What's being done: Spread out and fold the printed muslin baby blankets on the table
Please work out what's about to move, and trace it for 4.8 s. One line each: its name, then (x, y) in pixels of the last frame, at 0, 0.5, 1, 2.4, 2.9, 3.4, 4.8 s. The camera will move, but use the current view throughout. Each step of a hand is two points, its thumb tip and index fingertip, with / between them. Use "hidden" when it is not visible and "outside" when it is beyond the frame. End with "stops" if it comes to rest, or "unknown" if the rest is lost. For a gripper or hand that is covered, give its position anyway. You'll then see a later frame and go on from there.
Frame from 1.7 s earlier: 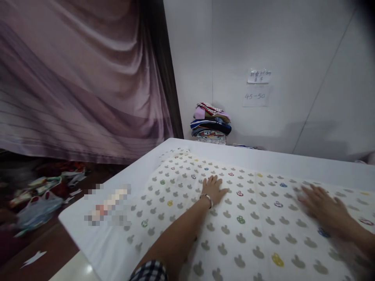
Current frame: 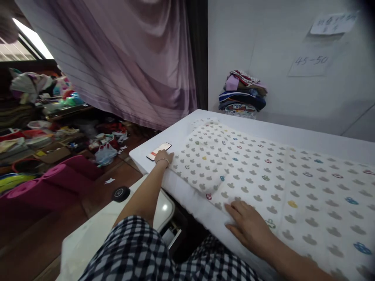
white mushroom-print muslin blanket: (281, 181) (282, 180) (282, 176) (282, 181) (280, 186) (280, 187) (270, 165)
left hand: (173, 153)/(167, 153) (171, 151)/(168, 150) (176, 150)/(176, 148) (232, 127)/(233, 126) (241, 131)/(236, 131) (238, 128)/(239, 128) unknown
right hand: (230, 223)/(225, 209) (229, 213)/(225, 215) (216, 214)/(207, 206) (261, 214)/(256, 198) unknown

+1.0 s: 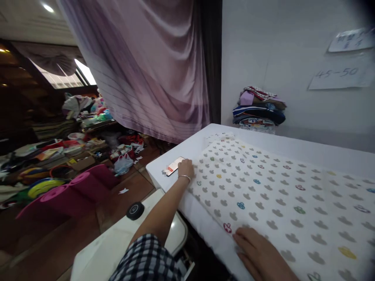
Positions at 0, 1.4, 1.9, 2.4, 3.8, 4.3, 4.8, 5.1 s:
white mushroom-print muslin blanket: (326, 208) (326, 214) (321, 219) (322, 220) (304, 190) (297, 190) (323, 203) (312, 203)
left hand: (193, 165)/(192, 163) (251, 143)/(252, 142) (262, 146)/(256, 146) (259, 144)/(259, 143) unknown
right hand: (242, 251)/(231, 238) (302, 258)/(293, 234) unknown

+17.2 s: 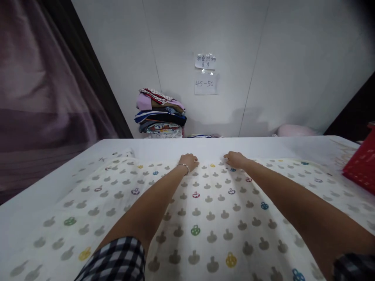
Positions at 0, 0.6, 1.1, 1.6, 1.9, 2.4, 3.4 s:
left hand: (198, 163)/(197, 162) (200, 160)/(199, 161) (177, 163)/(177, 163) (171, 161)/(171, 161) (160, 163)/(157, 162) (161, 163)/(161, 159) (177, 176)/(175, 167)
right hand: (228, 162)/(224, 158) (227, 160)/(227, 162) (225, 161)/(225, 162) (224, 161)/(225, 162) (217, 161)/(218, 164) (217, 160)/(216, 158) (207, 193)/(208, 177)

